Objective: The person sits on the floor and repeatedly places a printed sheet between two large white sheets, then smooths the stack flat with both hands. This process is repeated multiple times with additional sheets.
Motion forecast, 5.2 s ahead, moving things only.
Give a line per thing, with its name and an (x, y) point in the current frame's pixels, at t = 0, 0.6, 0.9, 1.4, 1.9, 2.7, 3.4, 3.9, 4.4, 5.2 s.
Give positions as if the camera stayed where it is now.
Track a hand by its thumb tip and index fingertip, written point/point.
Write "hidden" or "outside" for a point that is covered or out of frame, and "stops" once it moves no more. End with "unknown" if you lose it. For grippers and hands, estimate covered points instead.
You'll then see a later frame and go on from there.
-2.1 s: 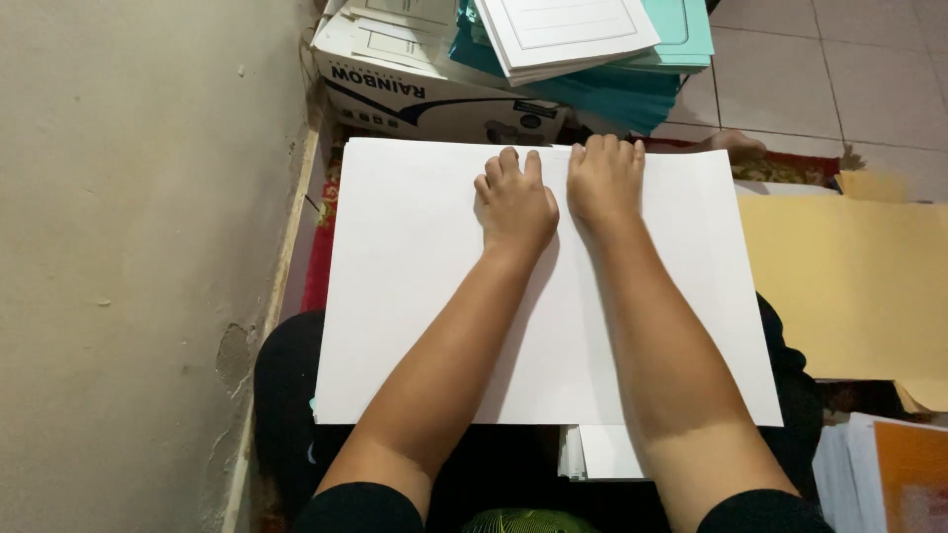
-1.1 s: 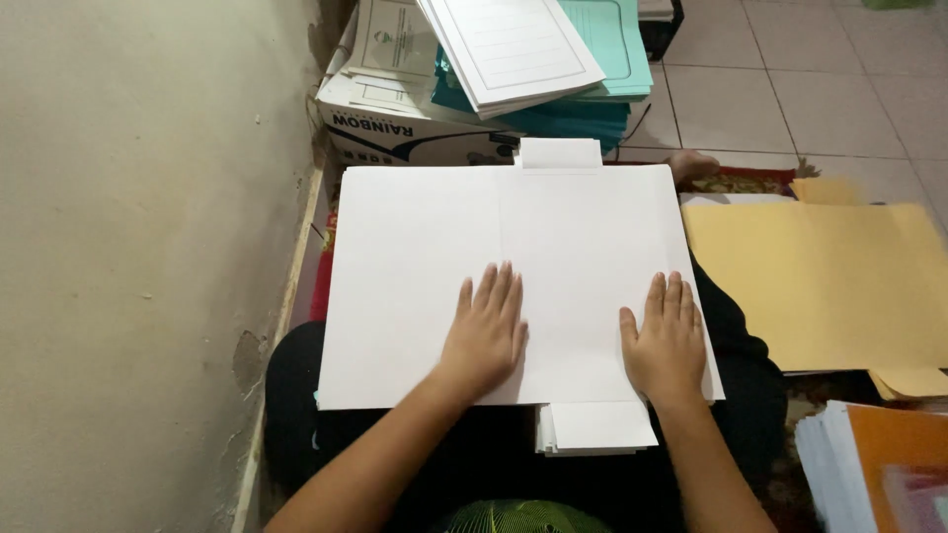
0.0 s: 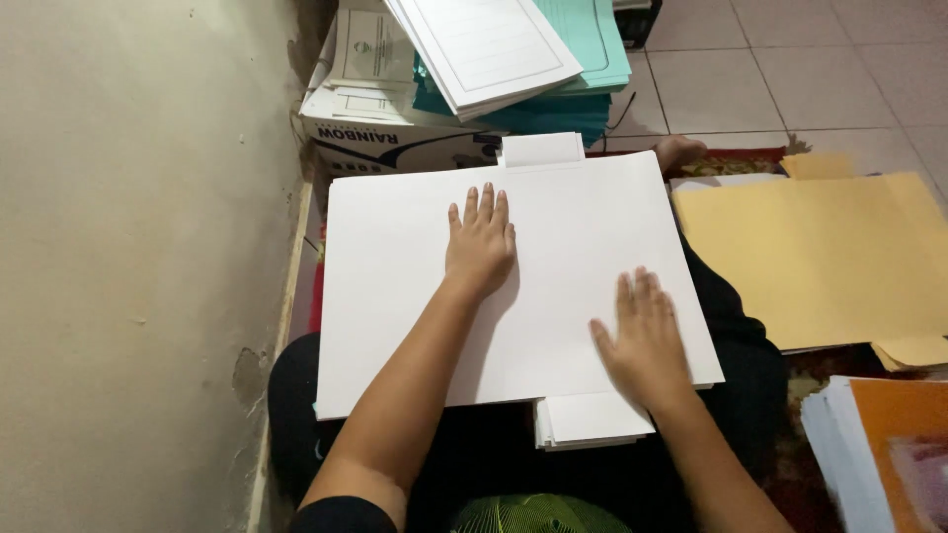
white paper folder with printed cover: (483, 44) (483, 44) (483, 44) (483, 44) (483, 44) (483, 44) (483, 44) (494, 46) (501, 29) (591, 274)
left hand: (508, 224)/(502, 195) (506, 223)/(504, 195) (493, 226)/(491, 196) (488, 230)/(487, 197) (547, 342)/(544, 299) (504, 181)/(488, 150) (469, 197)/(474, 174) (483, 109)/(466, 99) (471, 71)/(475, 71) (507, 269)/(509, 248)
right hand: (592, 323)/(622, 281) (586, 236)/(631, 205) (491, 199)/(520, 169) (576, 193)/(612, 172) (609, 319)/(641, 279) (608, 315)/(639, 277) (506, 211)/(522, 201) (507, 176)/(513, 162) (509, 150)/(512, 147) (679, 322)/(687, 275)

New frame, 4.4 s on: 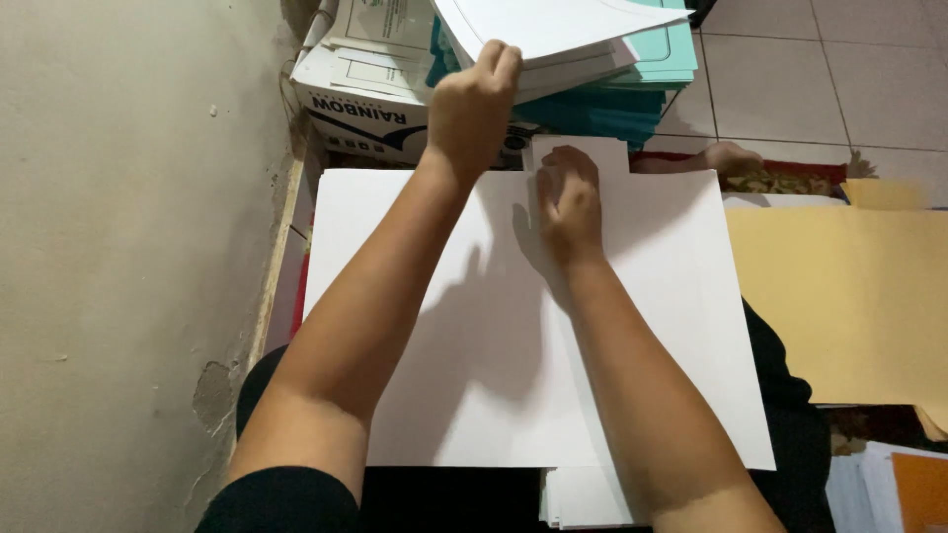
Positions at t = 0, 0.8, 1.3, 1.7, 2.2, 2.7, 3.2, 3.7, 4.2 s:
white paper folder with printed cover: (555, 21) (628, 345) (619, 324) (611, 327) (613, 328) (512, 324) stops
left hand: (504, 62)/(509, 63) (525, 315)/(530, 290) (525, 331)/(515, 260) (527, 333)/(516, 263) (527, 331)/(517, 263) (446, 297)/(479, 293) (481, 333)/(486, 284) (526, 251)/(524, 213) (535, 259)/(531, 217)
right hand: (542, 169)/(544, 161) (722, 398)/(738, 340) (713, 392)/(732, 334) (701, 389)/(731, 339) (805, 389)/(707, 315) (502, 402)/(509, 343) (504, 411)/(500, 348) (566, 372)/(603, 328) (645, 320)/(684, 283)

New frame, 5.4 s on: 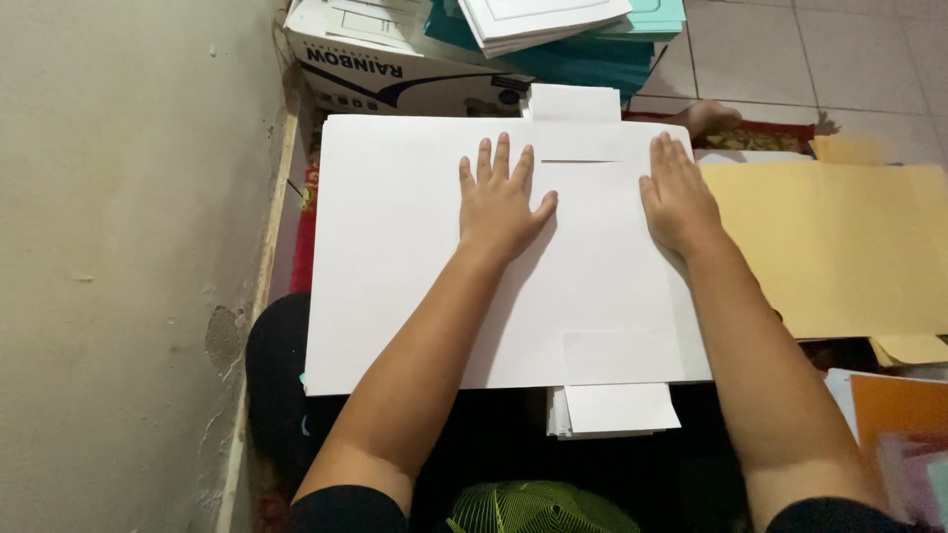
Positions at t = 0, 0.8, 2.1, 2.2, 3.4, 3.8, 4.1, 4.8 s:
left hand: (554, 192)/(528, 150) (542, 192)/(525, 154) (530, 191)/(521, 154) (531, 188)/(520, 148) (542, 198)/(548, 175) (548, 189)/(556, 141) (529, 175)/(529, 155) (507, 174)/(503, 151)
right hand: (641, 176)/(654, 140) (639, 144)/(648, 113) (670, 340)/(667, 344) (682, 371)/(663, 402) (554, 330)/(581, 297) (550, 332)/(572, 291) (551, 247)/(572, 208) (544, 126)/(555, 112)

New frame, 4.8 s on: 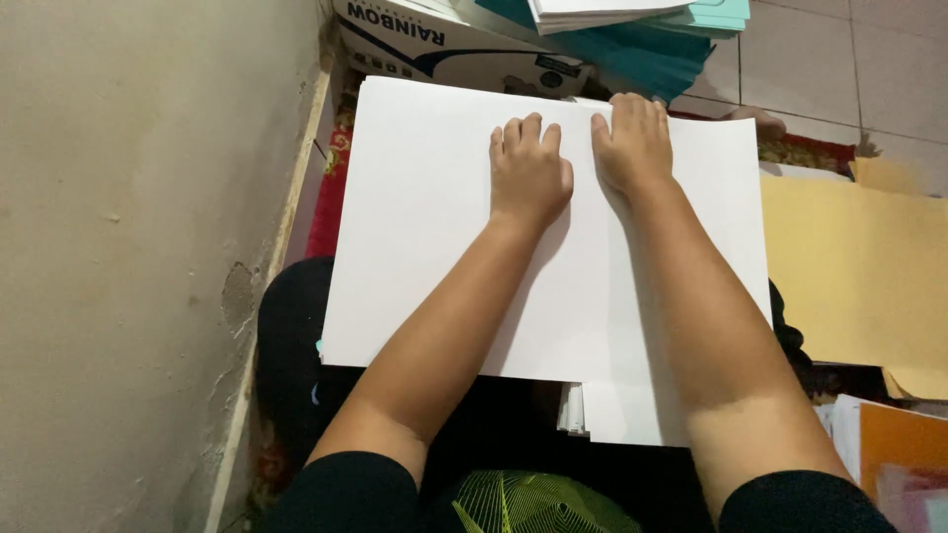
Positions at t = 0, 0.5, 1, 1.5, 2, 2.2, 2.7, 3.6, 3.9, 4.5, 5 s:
white paper folder with printed cover: (607, 7) (607, 7) (607, 7) (607, 7) (607, 7) (607, 7) (607, 7) outside outside (587, 5) (678, 225)
left hand: (553, 160)/(552, 135) (554, 158)/(556, 120) (570, 182)/(569, 144) (567, 258)/(562, 213) (584, 161)/(567, 114) (580, 258)/(570, 213) (549, 169)/(558, 151) (525, 117)/(527, 120) (525, 117)/(528, 118) (526, 58)/(552, 59) (581, 324)/(592, 297)
right hand: (598, 114)/(610, 101) (591, 118)/(613, 93) (674, 242)/(712, 213) (676, 240)/(716, 213) (673, 242)/(722, 204) (671, 243)/(712, 215) (566, 212)/(588, 181) (561, 4)/(560, 3) (560, 4)/(560, 6) (553, 122)/(553, 124) (751, 332)/(743, 297)

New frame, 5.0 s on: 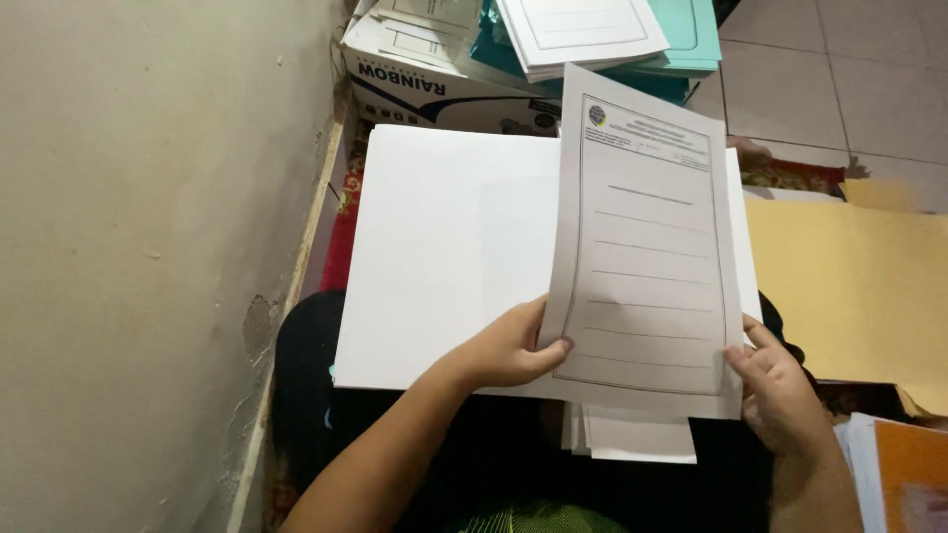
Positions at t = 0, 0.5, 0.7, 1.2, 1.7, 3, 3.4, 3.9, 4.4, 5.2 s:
white paper folder with printed cover: (646, 249) (640, 278) (642, 272) (631, 277) (624, 276) (548, 274) stops
left hand: (566, 343)/(576, 318) (542, 269)/(545, 230) (547, 287)/(543, 227) (543, 299)/(543, 229) (541, 301)/(541, 232) (497, 237)/(490, 210) (566, 214)/(565, 180) (571, 221)/(566, 183) (594, 228)/(563, 178) (591, 226)/(557, 177)
right hand: (733, 347)/(725, 315) (718, 344)/(739, 299) (717, 348)/(743, 298) (709, 349)/(738, 298) (712, 347)/(728, 301) (528, 341)/(540, 292) (536, 340)/(545, 294) (675, 331)/(709, 299) (663, 224)/(683, 191) (668, 200)/(681, 165)

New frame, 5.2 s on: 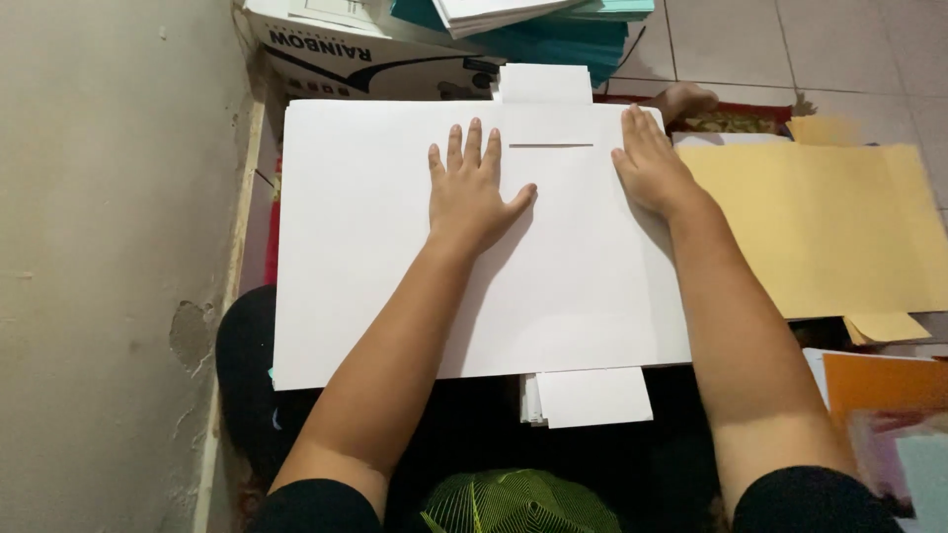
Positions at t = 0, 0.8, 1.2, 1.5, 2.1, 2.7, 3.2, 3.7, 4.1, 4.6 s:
left hand: (535, 185)/(495, 135) (532, 184)/(494, 129) (531, 181)/(494, 128) (530, 181)/(498, 129) (550, 223)/(559, 185) (578, 154)/(578, 94) (529, 144)/(515, 100) (488, 150)/(471, 109) (487, 143)/(462, 107) (480, 146)/(463, 112)
right hand: (614, 149)/(626, 111) (638, 322)/(649, 257) (619, 368)/(640, 267) (528, 417)/(508, 310) (509, 399)/(510, 303) (505, 394)/(514, 297) (517, 337)/(535, 273) (500, 146)/(513, 97) (506, 108)/(506, 106) (586, 171)/(616, 140)

